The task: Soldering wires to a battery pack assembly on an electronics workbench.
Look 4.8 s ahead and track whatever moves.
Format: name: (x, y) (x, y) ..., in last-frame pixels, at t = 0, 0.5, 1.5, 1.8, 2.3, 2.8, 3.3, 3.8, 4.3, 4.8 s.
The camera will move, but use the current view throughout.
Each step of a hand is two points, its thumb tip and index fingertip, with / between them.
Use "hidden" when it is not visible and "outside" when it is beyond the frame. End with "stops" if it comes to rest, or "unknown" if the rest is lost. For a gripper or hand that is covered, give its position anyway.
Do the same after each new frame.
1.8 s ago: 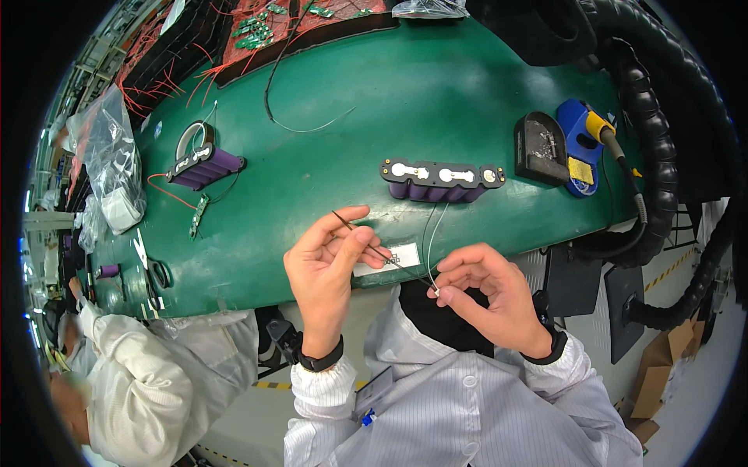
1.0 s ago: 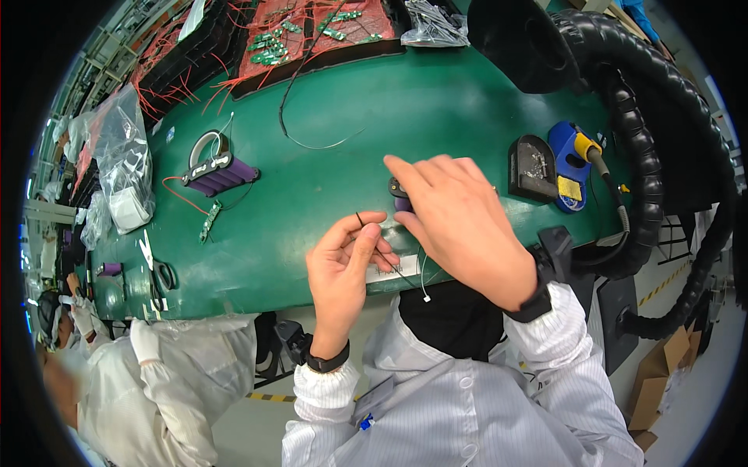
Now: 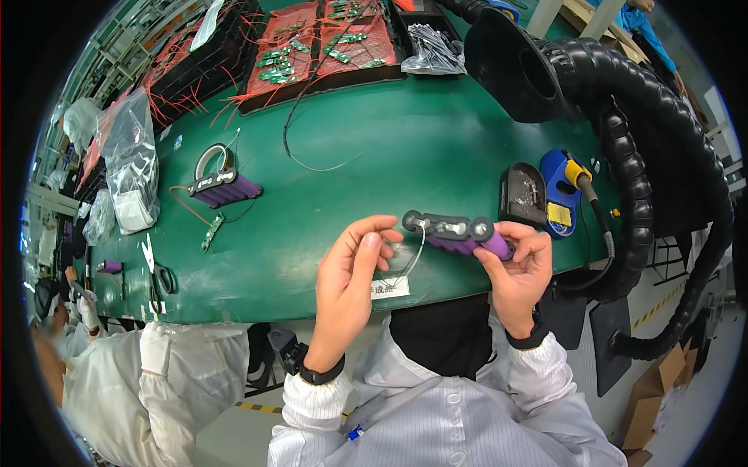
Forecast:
soldering iron: (590, 194) (590, 194) (596, 203) (611, 246) (549, 299) (541, 293) (542, 291) (538, 294) (536, 296) (538, 290)
black and white wire harness with connector: (400, 271) (422, 269) (436, 251) (435, 266) stops
left hand: (373, 233)/(393, 221) (396, 282)/(410, 263) (436, 251)/(442, 239) (437, 250)/(444, 240) stops
right hand: (475, 253)/(513, 255) (468, 262)/(483, 237) (586, 198)/(593, 184) (602, 247)/(614, 229) (517, 304)/(535, 277) (512, 297)/(529, 271) (513, 296)/(530, 272) (510, 297)/(526, 272) stops

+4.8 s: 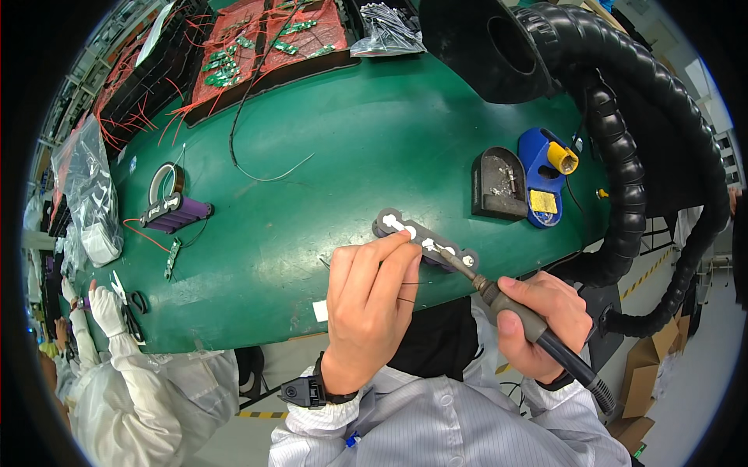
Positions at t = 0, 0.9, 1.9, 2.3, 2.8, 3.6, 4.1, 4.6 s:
soldering iron: (522, 318) (543, 318) (512, 315) (446, 321) (440, 324) (539, 296) (537, 288) (532, 288)
black and white wire harness with connector: (408, 285) (386, 273) (357, 326) (362, 333) (375, 340) (458, 314) (457, 304) (453, 300)
left hand: (409, 258)/(414, 249) (388, 284)/(389, 276) (299, 284)/(304, 228) (302, 280)/(305, 225) (313, 298)/(318, 238) (424, 318)/(406, 282) (451, 326)/(443, 281) (445, 320)/(451, 290)
right hand: (491, 310)/(506, 280) (529, 332)/(540, 288) (470, 344)/(471, 355) (399, 355)/(404, 360) (378, 360)/(395, 367) (459, 324)/(517, 313) (462, 318)/(519, 299) (453, 321)/(514, 303)

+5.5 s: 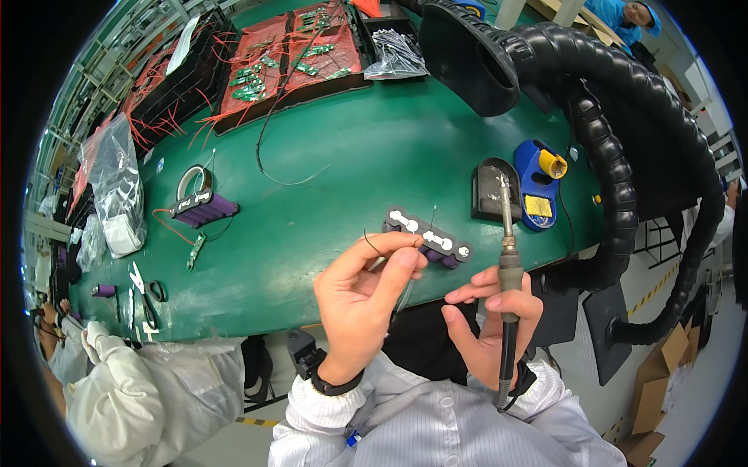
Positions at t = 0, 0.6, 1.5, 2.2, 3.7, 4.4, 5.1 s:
soldering iron: (510, 276) (487, 238) (508, 248) (495, 246) (550, 281) (524, 297) (514, 299)
black and white wire harness with connector: (407, 269) (414, 269) (415, 274) (413, 279) (409, 253) (408, 248) (413, 271)
left hand: (405, 252)/(412, 239) (397, 268)/(406, 254) (409, 274)/(404, 253) (400, 286)/(409, 284) (406, 253)/(423, 234) (407, 251)/(419, 240) (414, 248)/(421, 237)
right hand: (446, 307)/(486, 298) (424, 272)/(461, 254) (434, 274)/(480, 265) (416, 284)/(465, 269) (529, 316)/(555, 268) (504, 315)/(518, 274) (491, 302)/(501, 271)

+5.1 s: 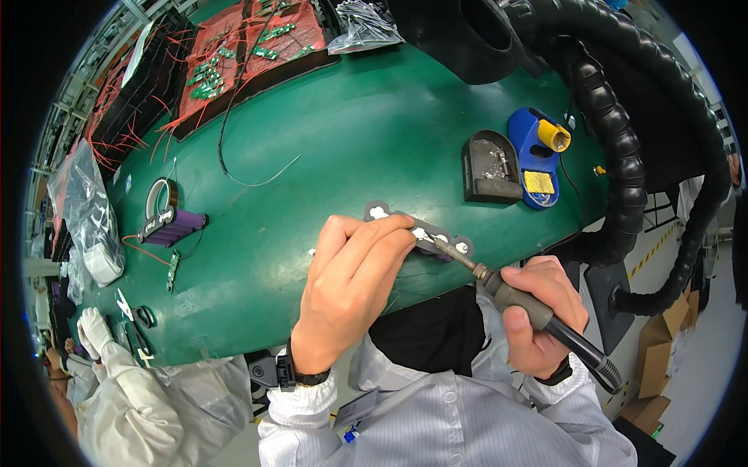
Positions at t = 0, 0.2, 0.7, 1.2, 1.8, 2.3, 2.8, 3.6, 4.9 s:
soldering iron: (522, 304) (520, 301) (522, 302) (520, 306) (519, 305) (519, 305) (520, 303) (527, 303) (477, 234)
black and white wire harness with connector: (403, 274) (403, 274) (406, 272) (407, 272) (408, 273) (409, 274) (411, 274) (413, 274) (387, 261)
left hand: (403, 246)/(409, 235) (403, 244)/(409, 235) (404, 246)/(409, 235) (404, 247)/(409, 234) (397, 256)/(407, 231) (398, 262)/(408, 230) (399, 259)/(410, 228) (405, 248)/(414, 232) (397, 257)/(410, 217)
right hand: (496, 308)/(506, 271) (496, 303)/(504, 268) (497, 305)/(505, 271) (489, 307)/(500, 272) (489, 308)/(500, 272) (490, 307)/(500, 271) (489, 306)/(502, 269) (501, 308)/(509, 270) (438, 268)/(467, 254)

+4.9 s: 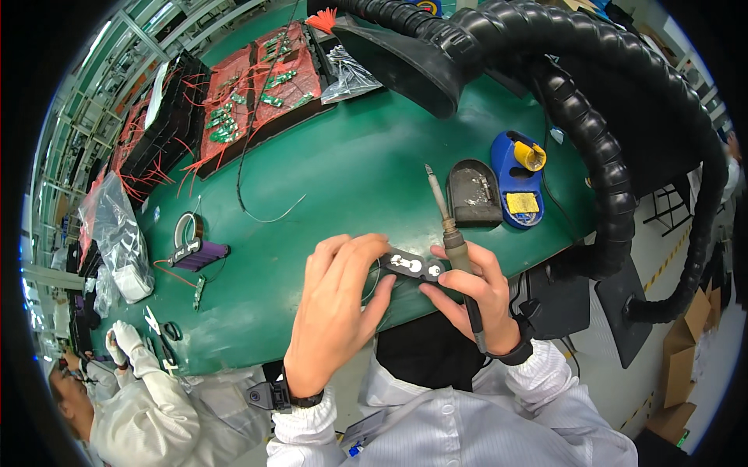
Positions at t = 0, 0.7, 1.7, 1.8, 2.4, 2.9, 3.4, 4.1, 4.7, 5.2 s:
purple battery pack with black holder: (409, 265) (405, 285) (449, 260) (456, 258) (484, 244) (514, 270) (531, 306) (395, 260) (342, 264) (366, 258)
soldering iron: (458, 257) (470, 261) (574, 255) (576, 256) (589, 258) (628, 304) (637, 354) (404, 225) (318, 251) (397, 233)
black and white wire harness with connector: (374, 284) (348, 285) (411, 327) (415, 330) (401, 340) (404, 345) (401, 369) (396, 333) (398, 321) (396, 316)
left hand: (383, 280)/(386, 246) (391, 292)/(351, 248) (397, 350)/(381, 327) (400, 358)/(386, 345) (389, 362)/(344, 342) (380, 355)/(320, 340) (377, 361)/(300, 373) (387, 356)/(387, 336) (382, 344)/(397, 324) (391, 350)/(394, 321)
right hand: (427, 289)/(445, 275) (424, 290)/(452, 287) (489, 278)/(555, 287) (495, 276)/(561, 285) (521, 260)/(583, 267) (558, 296)/(617, 319) (568, 351)/(637, 376) (419, 273)/(394, 258) (338, 260)/(309, 252) (389, 283)/(382, 274)

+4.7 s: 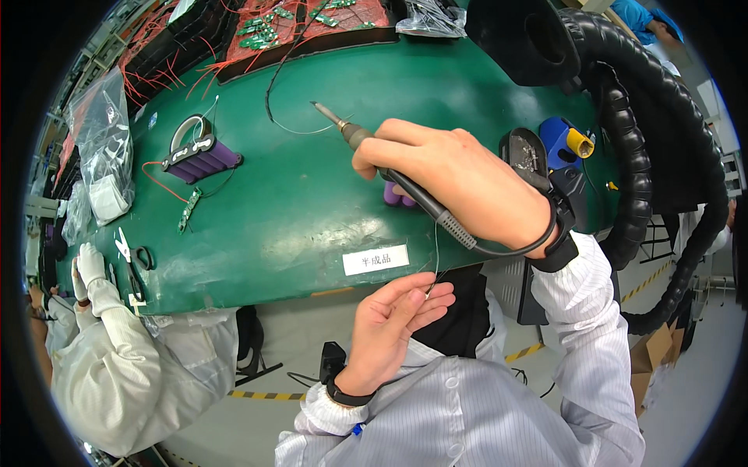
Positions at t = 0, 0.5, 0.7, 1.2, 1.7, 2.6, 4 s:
purple battery pack with black holder: (401, 190) (435, 188) stops
soldering iron: (386, 167) (502, 164) (541, 244) (483, 273) (491, 266) (560, 238) (541, 221)
black and white wire harness with connector: (435, 269) (432, 263) (432, 266) (435, 264) (435, 264) (448, 266) (406, 224)
left hand: (416, 292)/(431, 272) (423, 300)/(427, 269) (428, 302)/(429, 270) (433, 306)/(433, 286) (430, 303)/(429, 290) (428, 275)/(432, 266) (422, 209)/(435, 192)
right hand: (403, 183)/(377, 165) (465, 217)/(489, 198) (473, 275)/(514, 273) (435, 297)/(456, 306) (437, 297)/(474, 291) (469, 274)/(550, 256) (472, 253)/(527, 239)

